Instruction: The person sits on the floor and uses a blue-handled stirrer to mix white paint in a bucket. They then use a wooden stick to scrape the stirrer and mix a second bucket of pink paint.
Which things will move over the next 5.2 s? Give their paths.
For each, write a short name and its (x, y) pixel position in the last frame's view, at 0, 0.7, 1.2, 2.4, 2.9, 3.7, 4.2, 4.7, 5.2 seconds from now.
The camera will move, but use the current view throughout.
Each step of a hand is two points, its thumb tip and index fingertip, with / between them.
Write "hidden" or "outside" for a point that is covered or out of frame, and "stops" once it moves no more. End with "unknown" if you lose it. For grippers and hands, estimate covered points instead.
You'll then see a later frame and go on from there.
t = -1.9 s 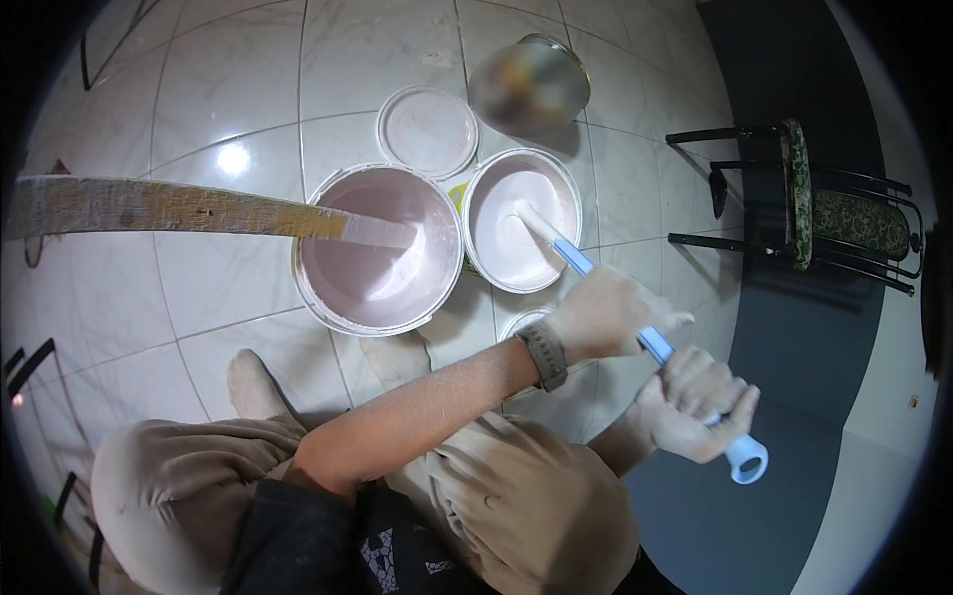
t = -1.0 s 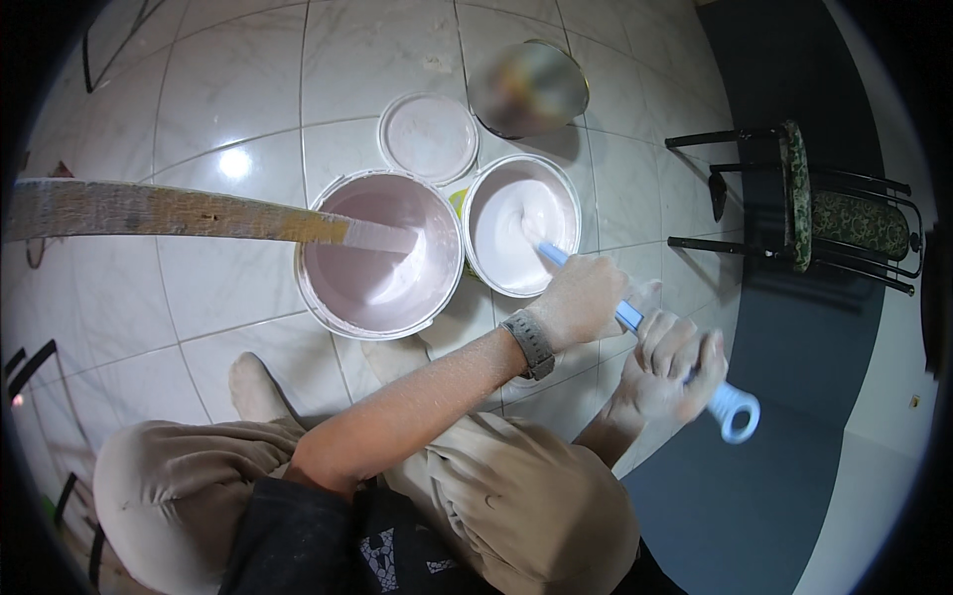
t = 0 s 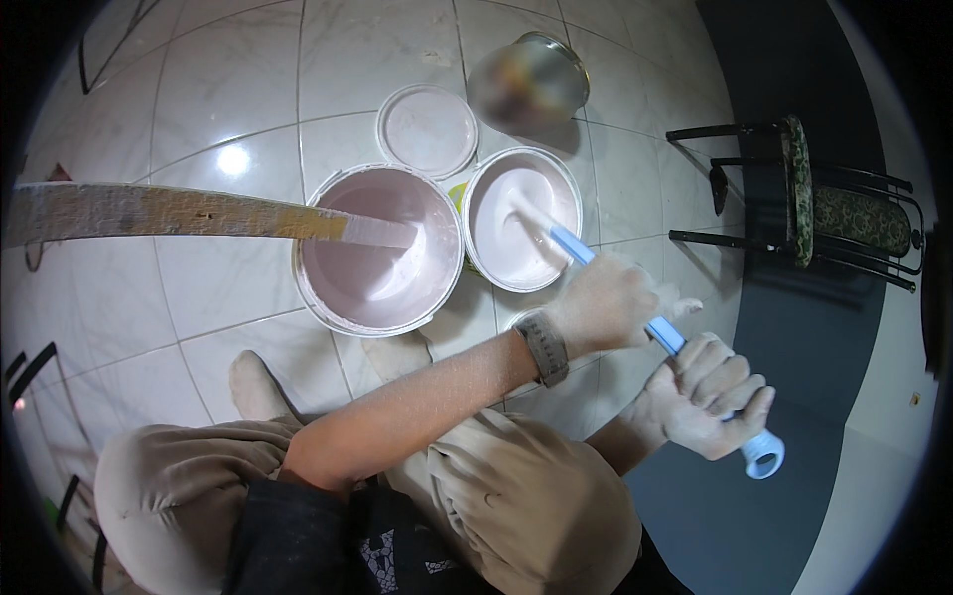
blue-handled stirring rod: (585, 256) (582, 272) (585, 250) (572, 264) (581, 269) (576, 243) (582, 233) (635, 297) (736, 332)
left hand: (659, 323)/(650, 311) (661, 324)/(649, 314) (660, 313)/(642, 302) (647, 287)/(644, 283) (656, 305)/(662, 290) (655, 290)/(640, 281) (651, 278)/(646, 270) (728, 359)/(704, 353) (825, 438)/(806, 422)
right hand: (771, 389)/(717, 416) (778, 378)/(733, 407) (781, 375)/(729, 404) (795, 307)/(760, 352) (803, 333)/(762, 380) (748, 298)/(718, 343) (775, 317)/(729, 370) (857, 411)/(808, 454) unknown

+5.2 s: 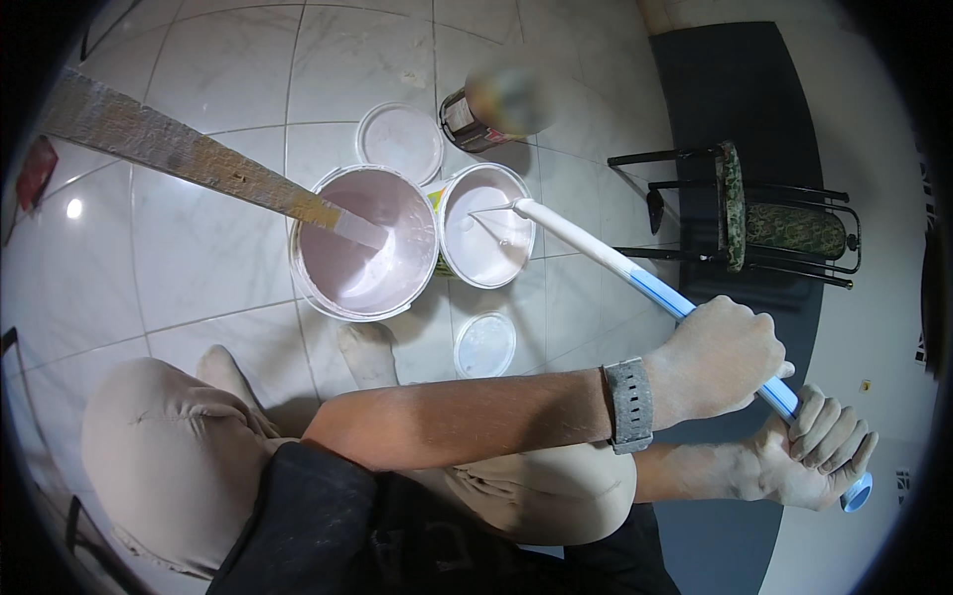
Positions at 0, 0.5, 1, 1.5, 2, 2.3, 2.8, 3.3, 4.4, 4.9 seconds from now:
blue-handled stirring rod: (673, 302) (704, 319) (706, 320) (706, 321) (700, 321) (675, 308) (553, 250) (638, 283) (677, 298) (671, 300)
left hand: (763, 376)/(743, 367) (787, 402)/(761, 391) (784, 397)/(778, 391) (791, 402)/(768, 390) (790, 400)/(764, 390) (772, 375)/(748, 365) (627, 270)/(619, 269) (732, 333)/(716, 329) (763, 366)/(745, 361) (762, 356)/(736, 354)
right hand: (872, 439)/(827, 472) (883, 477)/(838, 513) (885, 481)/(840, 515) (887, 481)/(840, 515) (884, 473)/(838, 510) (882, 427)/(840, 468) (738, 248)/(714, 293) (855, 350)/(821, 398) (830, 345)/(793, 391) (811, 332)/(778, 381)

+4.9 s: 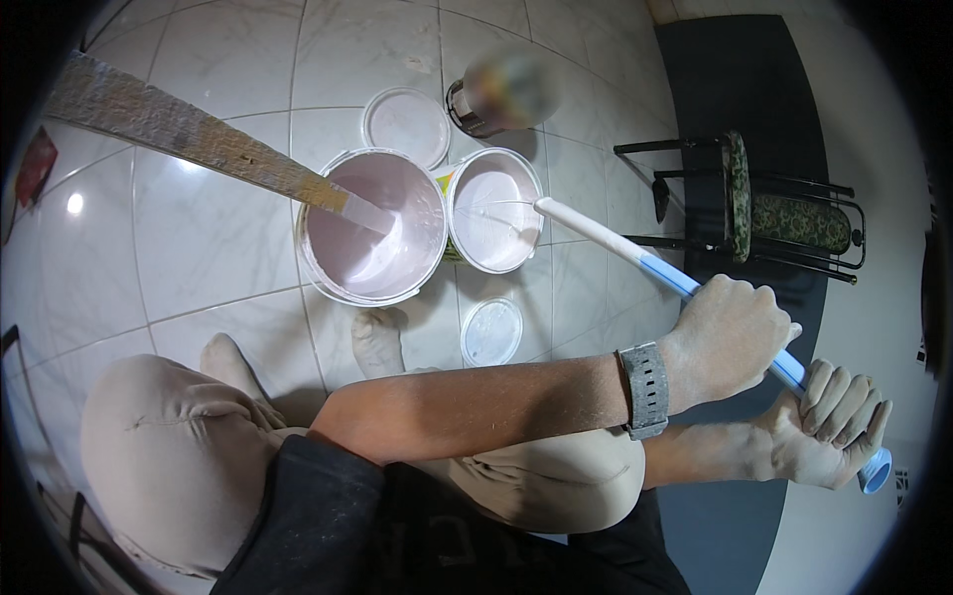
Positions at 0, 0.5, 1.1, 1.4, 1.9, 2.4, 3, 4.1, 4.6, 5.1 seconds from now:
blue-handled stirring rod: (683, 284) (670, 282) (541, 239) (514, 234) (641, 258) (648, 260) (655, 273) (643, 252) (527, 244) (542, 229)
left hand: (774, 343)/(748, 340) (763, 335)/(743, 336) (616, 263)/(607, 259) (584, 261)/(577, 254) (716, 312)/(711, 302) (722, 314)/(715, 304) (726, 321)/(721, 309) (714, 295)/(713, 286) (592, 243)/(590, 239) (608, 245)/(605, 239)
right hand: (824, 320)/(791, 368) (874, 391)/(833, 429) (674, 228)/(661, 264) (636, 219)/(625, 265) (837, 321)/(789, 373) (833, 318)/(792, 370) unknown

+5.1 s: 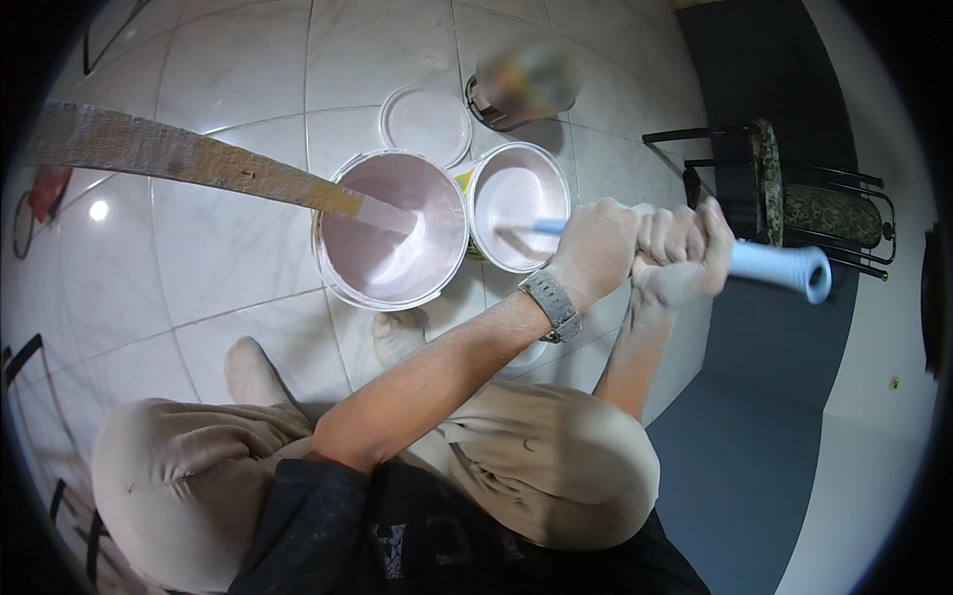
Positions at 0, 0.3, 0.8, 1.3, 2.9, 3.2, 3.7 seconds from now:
blue-handled stirring rod: (563, 229) (546, 241) (564, 211) (549, 229) (559, 231) (593, 256) (681, 265)
left hand: (633, 244)/(630, 238) (615, 242)/(615, 242) (627, 240)/(627, 238) (611, 242)/(613, 242) (630, 255)/(628, 253) (669, 274)/(665, 273) (755, 324)/(749, 317)
right hand: (713, 206)/(699, 260) (679, 203)/(677, 253) (698, 233)/(674, 277) (668, 213)/(656, 259) (684, 231)/(667, 279) (758, 255)/(739, 307) (861, 342)/(823, 384)

